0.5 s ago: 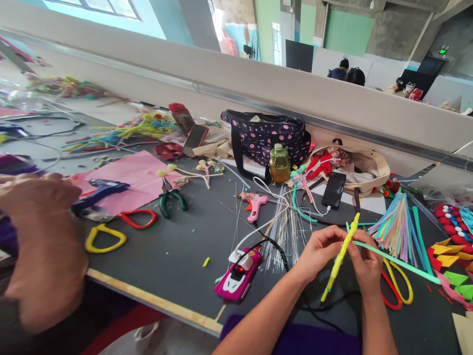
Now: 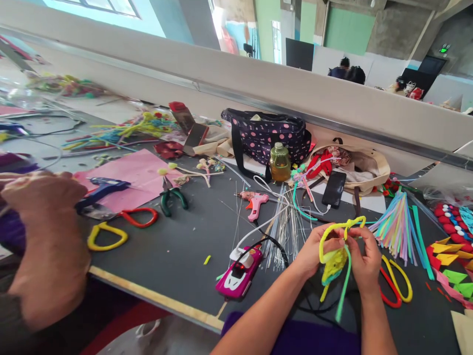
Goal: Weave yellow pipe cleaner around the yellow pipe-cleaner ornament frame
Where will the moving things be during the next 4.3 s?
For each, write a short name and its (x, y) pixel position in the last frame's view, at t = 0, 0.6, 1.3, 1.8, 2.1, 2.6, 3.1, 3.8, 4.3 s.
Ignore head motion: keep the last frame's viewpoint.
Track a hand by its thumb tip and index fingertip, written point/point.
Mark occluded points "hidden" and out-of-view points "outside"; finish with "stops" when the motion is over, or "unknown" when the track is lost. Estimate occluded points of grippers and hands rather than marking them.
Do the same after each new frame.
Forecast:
yellow pipe-cleaner ornament frame: (336, 254) (334, 254) (338, 245) (340, 248) (339, 248) (340, 245) (342, 247) (342, 246) (346, 250)
mint green pipe cleaner: (348, 261) (344, 258) (350, 255) (347, 254) (352, 241) (346, 243) (354, 256) (366, 258) (369, 238)
left hand: (347, 243)/(343, 239) (342, 246)/(341, 235) (343, 239)/(343, 236) (348, 244)/(346, 242) (345, 240)/(343, 238) (343, 235)/(342, 233) (346, 240)/(344, 238) (346, 240)/(344, 238) (348, 243)/(345, 241)
right hand: (351, 240)/(350, 236) (350, 241)/(346, 241) (348, 238)/(349, 225) (356, 240)/(352, 239) (359, 248)/(357, 246) (347, 247)/(344, 236) (346, 248)/(345, 240) (350, 242)/(346, 243) (350, 238)/(349, 246)

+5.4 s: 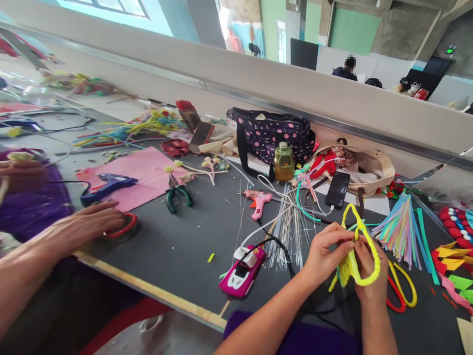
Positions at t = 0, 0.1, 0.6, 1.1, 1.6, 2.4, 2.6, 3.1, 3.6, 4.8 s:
yellow pipe-cleaner ornament frame: (352, 252) (352, 252) (353, 251) (354, 259) (354, 260) (344, 245) (343, 243) (343, 244) (349, 250) (350, 248)
mint green pipe cleaner: (358, 228) (358, 227) (359, 227) (351, 241) (354, 238) (346, 227) (346, 227) (346, 232) (348, 234) (350, 230)
left hand: (356, 246)/(359, 238) (355, 244)/(359, 238) (354, 244)/(361, 237) (343, 227)/(341, 229) (346, 235)/(343, 239) (340, 228)/(339, 231) (339, 228)/(339, 228) (338, 231)/(339, 232) (343, 242)/(346, 245) (342, 237)/(344, 242)
right hand: (356, 242)/(354, 241) (357, 243)/(355, 240) (354, 245)/(354, 250) (357, 245)/(355, 247) (364, 241)/(363, 243) (353, 240)/(356, 228) (352, 241)/(352, 231) (353, 240)/(352, 231) (357, 242)/(348, 237) (363, 241)/(359, 236)

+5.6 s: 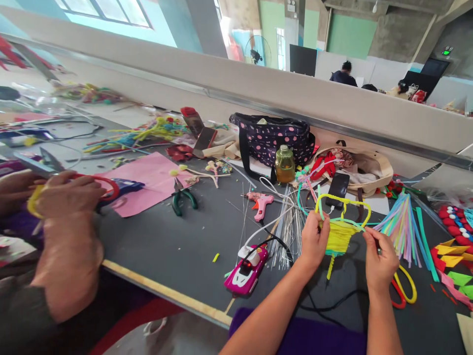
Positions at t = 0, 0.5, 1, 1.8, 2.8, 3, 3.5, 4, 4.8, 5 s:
yellow pipe-cleaner ornament frame: (339, 234) (345, 237) (351, 241) (354, 242) (353, 240) (353, 240) (354, 242) (347, 246) stops
mint green pipe cleaner: (343, 221) (348, 221) (355, 226) (354, 228) (355, 224) (355, 224) (356, 228) (351, 227) stops
left hand: (326, 221)/(327, 225) (331, 221)/(331, 224) (344, 229)/(343, 232) (343, 233)/(345, 233) (334, 220)/(331, 218) (334, 220)/(330, 218) (333, 220)/(328, 222) (343, 227)/(340, 225) (347, 232)/(343, 232) (352, 236)/(347, 228)
right hand: (366, 235)/(365, 231) (375, 231)/(372, 234) (373, 232)/(372, 236) (376, 231)/(372, 236) (381, 232)/(381, 233) (381, 232)/(379, 233) (378, 233)/(382, 237) (369, 234)/(373, 237) (371, 234)/(375, 238) (373, 234)/(377, 238)

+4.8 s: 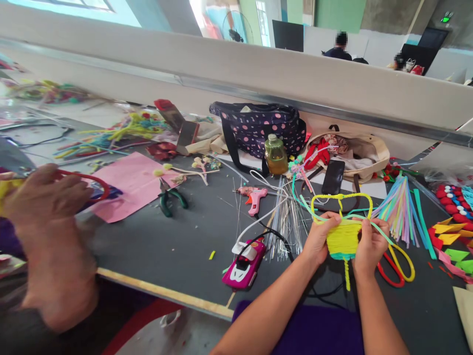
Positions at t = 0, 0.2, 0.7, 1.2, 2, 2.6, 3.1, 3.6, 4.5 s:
yellow pipe-cleaner ornament frame: (344, 235) (346, 235) (338, 230) (340, 230) (337, 231) (338, 231) (342, 224) (339, 221) (338, 228)
mint green pipe cleaner: (345, 218) (347, 218) (341, 215) (343, 216) (341, 216) (343, 217) (331, 226) (332, 219) (339, 214)
right hand: (367, 221)/(371, 224) (369, 220)/(373, 224) (350, 219)/(352, 216) (348, 218)/(346, 218) (367, 215)/(365, 219) (353, 225)/(350, 221) (336, 235)/(329, 225) (331, 234)/(330, 222) (359, 216)/(359, 227)

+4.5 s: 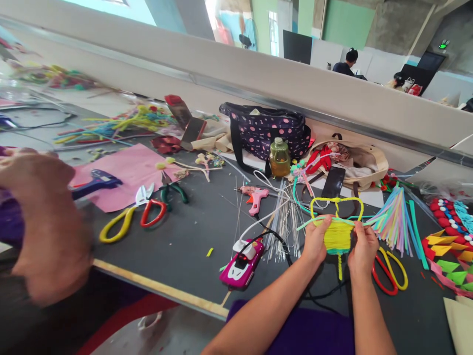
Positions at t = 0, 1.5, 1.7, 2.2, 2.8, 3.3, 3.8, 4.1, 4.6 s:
yellow pipe-cleaner ornament frame: (338, 233) (352, 234) (354, 234) (353, 231) (341, 226) (340, 225) (338, 224) (340, 224) (341, 222)
mint green pipe cleaner: (339, 219) (355, 220) (358, 220) (357, 220) (344, 215) (343, 215) (340, 214) (342, 214) (344, 212)
left hand: (332, 217)/(333, 218) (331, 215)/(332, 216) (333, 216)/(332, 217) (332, 214)/(329, 214) (323, 209)/(320, 209) stops
right hand: (359, 222)/(357, 233) (383, 226)/(377, 231) (385, 229)/(382, 232) (383, 226)/(380, 227) (367, 222)/(366, 225) (362, 222)/(362, 224) (361, 221)/(361, 224) (365, 220)/(366, 223) (367, 221)/(369, 222)

